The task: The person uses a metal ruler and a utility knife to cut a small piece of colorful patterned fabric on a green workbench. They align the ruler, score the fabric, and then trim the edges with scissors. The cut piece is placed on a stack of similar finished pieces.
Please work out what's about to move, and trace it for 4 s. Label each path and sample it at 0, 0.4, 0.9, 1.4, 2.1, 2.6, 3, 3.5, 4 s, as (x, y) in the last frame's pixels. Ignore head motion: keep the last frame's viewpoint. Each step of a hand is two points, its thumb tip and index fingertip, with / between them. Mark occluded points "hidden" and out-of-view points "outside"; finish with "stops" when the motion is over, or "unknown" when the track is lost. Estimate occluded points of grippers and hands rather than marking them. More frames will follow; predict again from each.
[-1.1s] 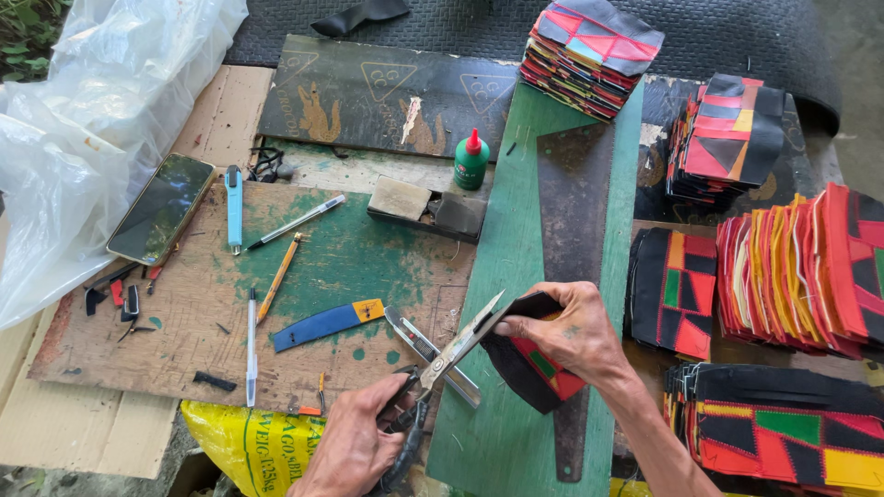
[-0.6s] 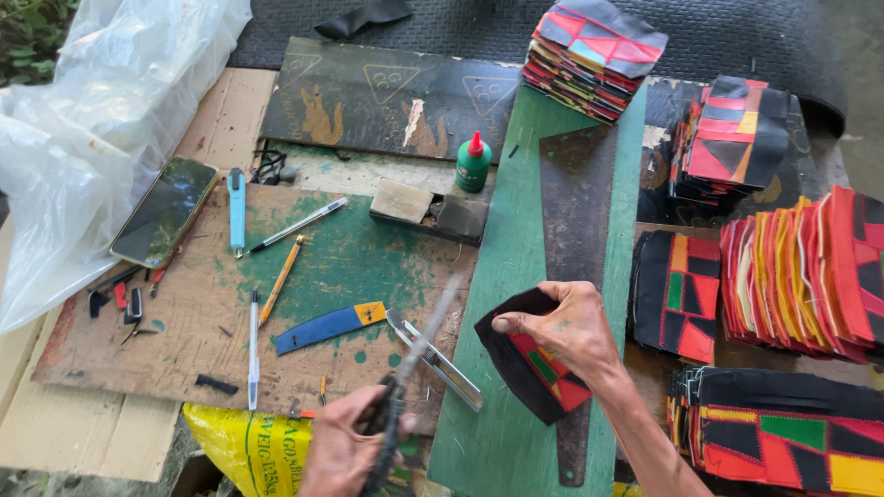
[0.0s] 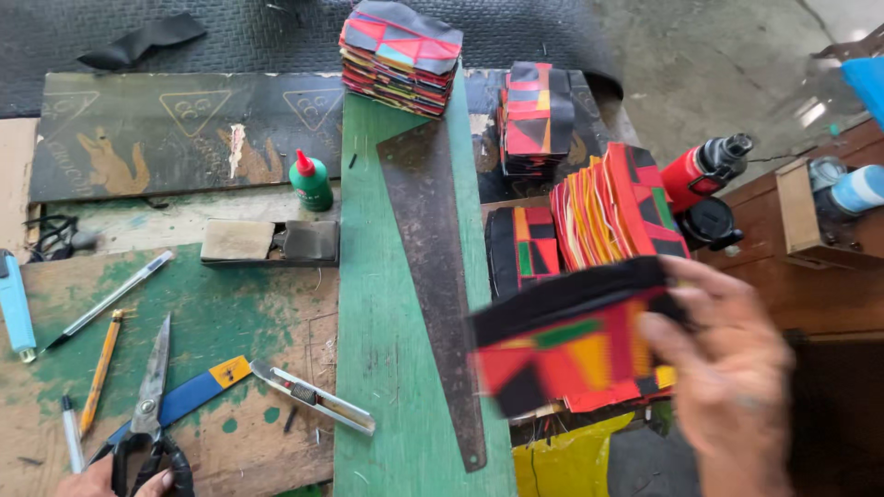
colorful patchwork fabric piece with black border: (577, 340) (664, 363) (643, 363) (643, 363) hidden hidden hidden hidden hidden
silver utility knife: (316, 399) (316, 399) (310, 408) (256, 399) (284, 326) (288, 291) (304, 267) (276, 256) (304, 269)
left hand: (177, 469)/(150, 440) (244, 428)/(240, 407) (288, 443)/(305, 396) (249, 411)/(261, 373) (295, 347)/(276, 321) (297, 293)/(286, 275) (297, 278)/(299, 262) (286, 276)/(283, 262) (308, 291)/(300, 262)
right hand: (650, 327)/(679, 276) (706, 356)/(740, 330) (541, 420)/(544, 385) (589, 192)/(585, 164) (470, 70)/(474, 51) (526, 254)/(512, 206) (516, 259)/(492, 208) (476, 223)/(466, 182) (468, 279)/(379, 215)

